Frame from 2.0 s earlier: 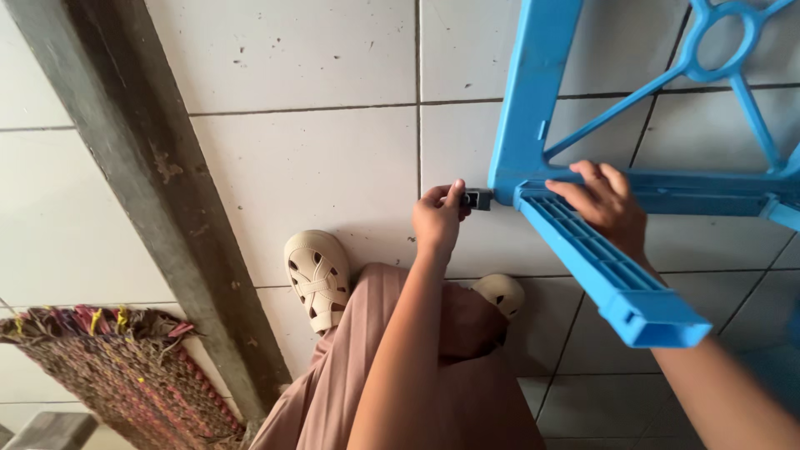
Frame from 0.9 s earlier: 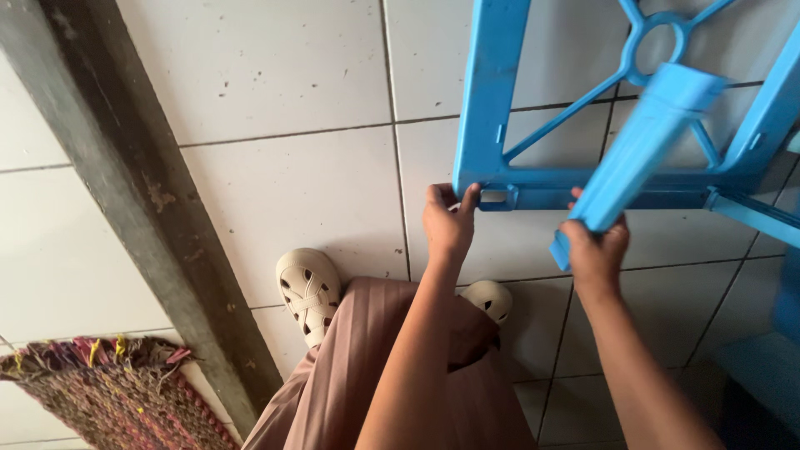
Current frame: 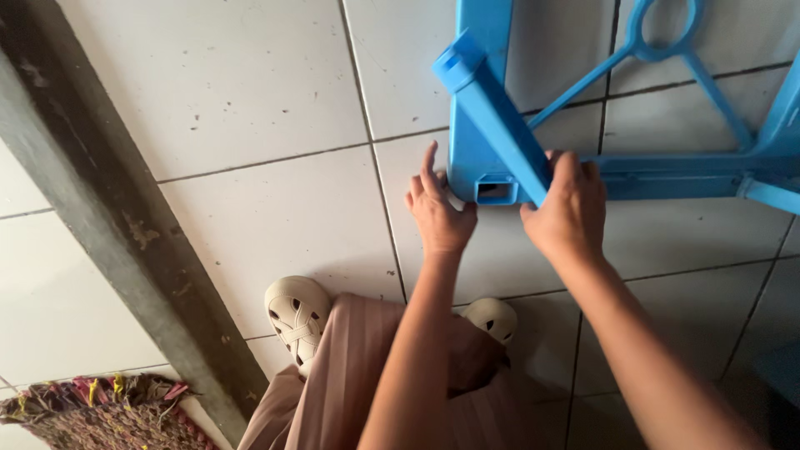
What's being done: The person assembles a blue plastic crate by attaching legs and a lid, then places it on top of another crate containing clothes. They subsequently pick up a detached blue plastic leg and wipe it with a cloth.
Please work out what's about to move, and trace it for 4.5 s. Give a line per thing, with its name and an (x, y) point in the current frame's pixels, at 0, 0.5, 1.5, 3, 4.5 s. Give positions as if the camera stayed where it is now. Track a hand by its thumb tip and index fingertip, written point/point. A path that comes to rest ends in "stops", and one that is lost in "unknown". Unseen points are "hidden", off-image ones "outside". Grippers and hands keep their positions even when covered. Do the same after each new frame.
blue square plastic frame with cross brace: (662, 27) (676, 30) (688, 39) (680, 58) (612, 112)
blue ribbed plastic leg: (500, 125) (537, 103) (553, 100) (538, 102) (497, 298)
small black caster wheel: (466, 183) (498, 180) (513, 173) (517, 169) hidden
left hand: (467, 205)/(430, 145) (510, 214)/(439, 144) (491, 178)/(447, 140) (494, 183)/(482, 181) (478, 341)/(501, 304)
right hand: (526, 204)/(549, 160) (530, 193)/(571, 147) (553, 189)/(593, 142) (554, 184)/(586, 134) (515, 321)/(495, 300)

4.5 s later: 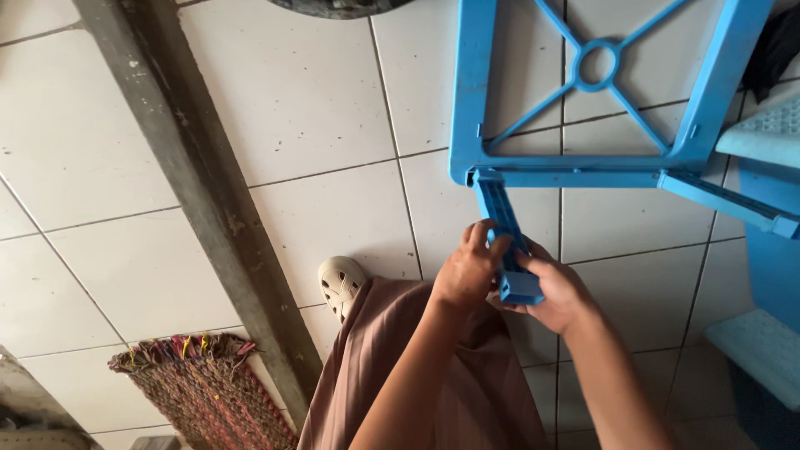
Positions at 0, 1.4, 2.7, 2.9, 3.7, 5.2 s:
blue square plastic frame with cross brace: (596, 65) (596, 65) (540, 100) (544, 92) (528, 93) (563, 89)
blue ribbed plastic leg: (502, 235) (491, 206) (461, 225) (447, 224) (427, 217) (466, 266)
left hand: (490, 271)/(506, 238) (485, 196)/(472, 197) (472, 245)/(452, 225) (435, 242)/(436, 224) (418, 233)/(416, 216) (442, 242)/(417, 234)
right hand: (519, 250)/(502, 238) (498, 198)/(493, 203) (480, 235)/(466, 228) (458, 237)/(449, 232) (441, 221)/(434, 219) (467, 268)/(464, 244)

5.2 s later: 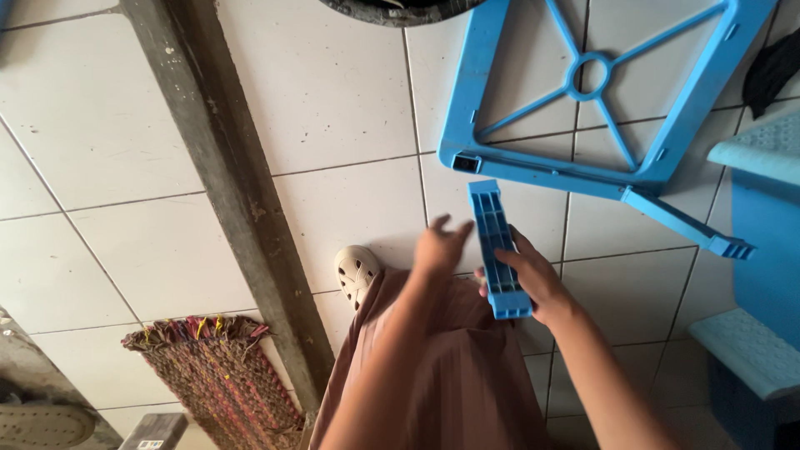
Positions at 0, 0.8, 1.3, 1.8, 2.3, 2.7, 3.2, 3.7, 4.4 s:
blue ribbed plastic leg: (498, 250) (505, 204) (498, 206) (495, 202) (483, 181) (471, 174) (512, 197) stops
left hand: (472, 225)/(444, 217) (530, 223)/(481, 201) (525, 221)/(476, 200) (525, 221)/(474, 198) (509, 171)/(492, 190) (486, 178)/(484, 184) (473, 157)/(461, 154) (533, 239)/(513, 214) unknown
right hand: (499, 251)/(494, 228) (512, 204)/(493, 189) (508, 204)/(489, 193) (506, 201)/(487, 187) (490, 194)/(484, 190) (491, 194)/(480, 196) (534, 203)/(500, 206) (572, 239)/(568, 231) unknown

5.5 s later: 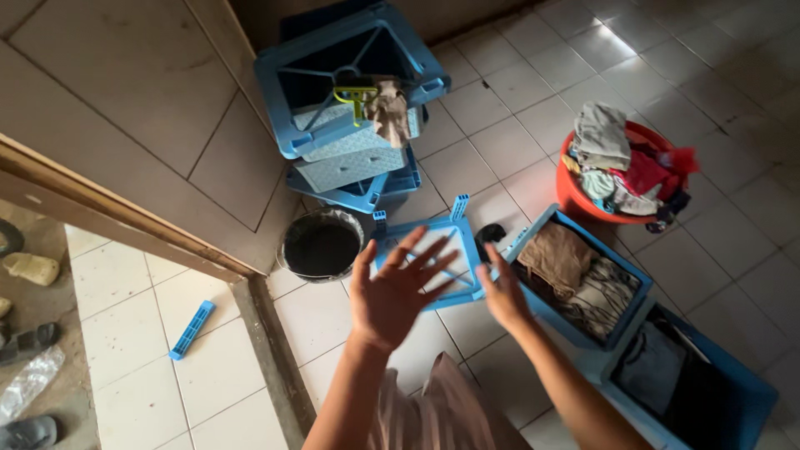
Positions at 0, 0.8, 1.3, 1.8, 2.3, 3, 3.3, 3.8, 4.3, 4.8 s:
blue square plastic frame with cross brace: (428, 260) (428, 260) (428, 260) (428, 260) (428, 260) (438, 220) (435, 214) (455, 198) (468, 187) (476, 173)
blue ribbed plastic leg: (402, 282) (402, 282) (402, 282) (402, 282) (402, 282) (451, 261) (447, 263) (486, 225) (513, 208) (518, 194)
blue drawer with tan and patterned clothes: (575, 278) (575, 278) (575, 278) (575, 278) (542, 235) (529, 229) (531, 210) stops
left hand: (371, 248)/(421, 232) (410, 266)/(432, 259) (396, 301)/(406, 299) (454, 299)/(450, 297) (482, 276)/(470, 269) (502, 223)/(497, 215) (437, 228)/(433, 221) (420, 220)/(421, 216) (432, 192)/(439, 186) (436, 174)/(433, 163)
right hand: (481, 266)/(490, 244) (538, 302)/(529, 298) (517, 322)/(513, 318) (519, 286)/(518, 273) (496, 250)/(488, 242) (497, 270)/(497, 261) (440, 270)/(443, 257) (503, 233)/(500, 223) (538, 197)/(541, 183) (539, 196)/(541, 179)

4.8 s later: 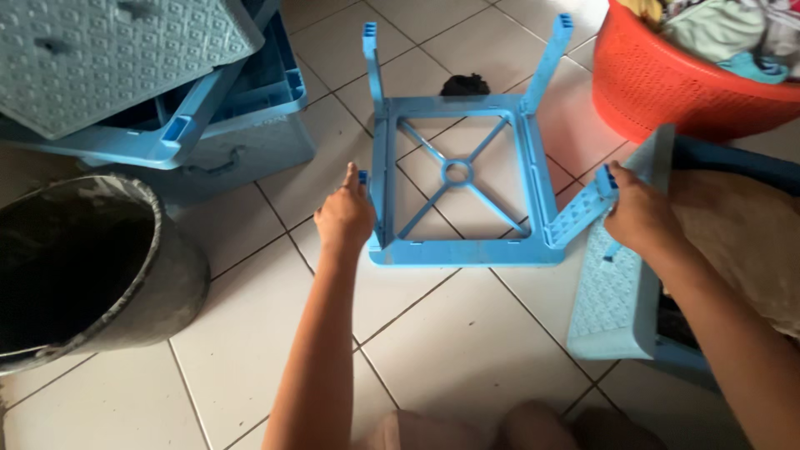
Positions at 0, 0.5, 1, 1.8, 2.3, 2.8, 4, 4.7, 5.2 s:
blue square plastic frame with cross brace: (458, 172) (462, 202) (369, 155) stops
blue ribbed plastic leg: (582, 210) (585, 228) (484, 167) stops
blue drawer with light blue shirt and dark clothes: outside outside outside outside outside outside (523, 267) (456, 318) (447, 301)
left hand: (361, 189)/(351, 164) (363, 230)/(355, 193) (500, 252)/(489, 198) outside outside outside (333, 338)/(336, 340) (266, 379)/(271, 387) (319, 356)/(315, 358)
right hand: (617, 203)/(613, 162) (591, 222)/(600, 199) (668, 239)/(715, 187) outside outside outside (691, 319)/(711, 289) (640, 347)/(625, 309) (570, 316)/(556, 295)

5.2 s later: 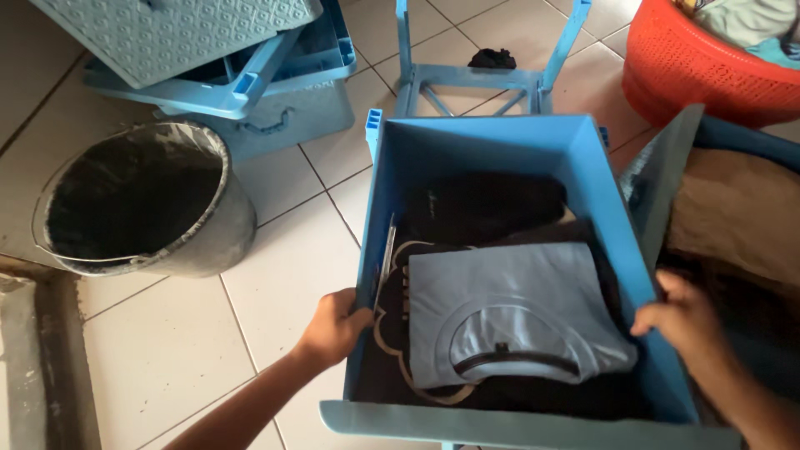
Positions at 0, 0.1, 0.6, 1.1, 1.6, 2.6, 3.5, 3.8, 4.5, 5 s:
blue square plastic frame with cross brace: (472, 98) (472, 98) (472, 98) (472, 98) (472, 98) (462, 21) (465, 23) (436, 50) (441, 44) (441, 44)
blue ribbed plastic leg: (602, 135) (602, 135) (602, 135) (602, 135) (602, 135) (602, 135) (607, 54) (585, 59) (597, 70) (597, 70)
blue drawer with light blue shirt and dark clothes: (506, 281) (504, 282) (506, 276) (494, 263) (501, 226) (523, 207) (527, 213) (516, 240) (498, 224) (486, 238)
left hand: (366, 314)/(361, 315) (367, 313)/(360, 316) (378, 312)/(375, 313) (375, 297)/(370, 300) (370, 185)/(355, 186) (390, 72)/(386, 49) (396, 83)/(394, 58) (383, 126)/(378, 101) (467, 159)/(466, 111) (510, 239)/(493, 207)
right hand: (639, 320)/(626, 295) (636, 326)/(626, 300) (631, 331)/(625, 311) (618, 315)/(616, 301) (507, 366)/(513, 299) (507, 361)/(495, 330) (508, 362)/(486, 329) (497, 381)/(479, 363) (520, 285)/(520, 227) (578, 150)/(599, 95)

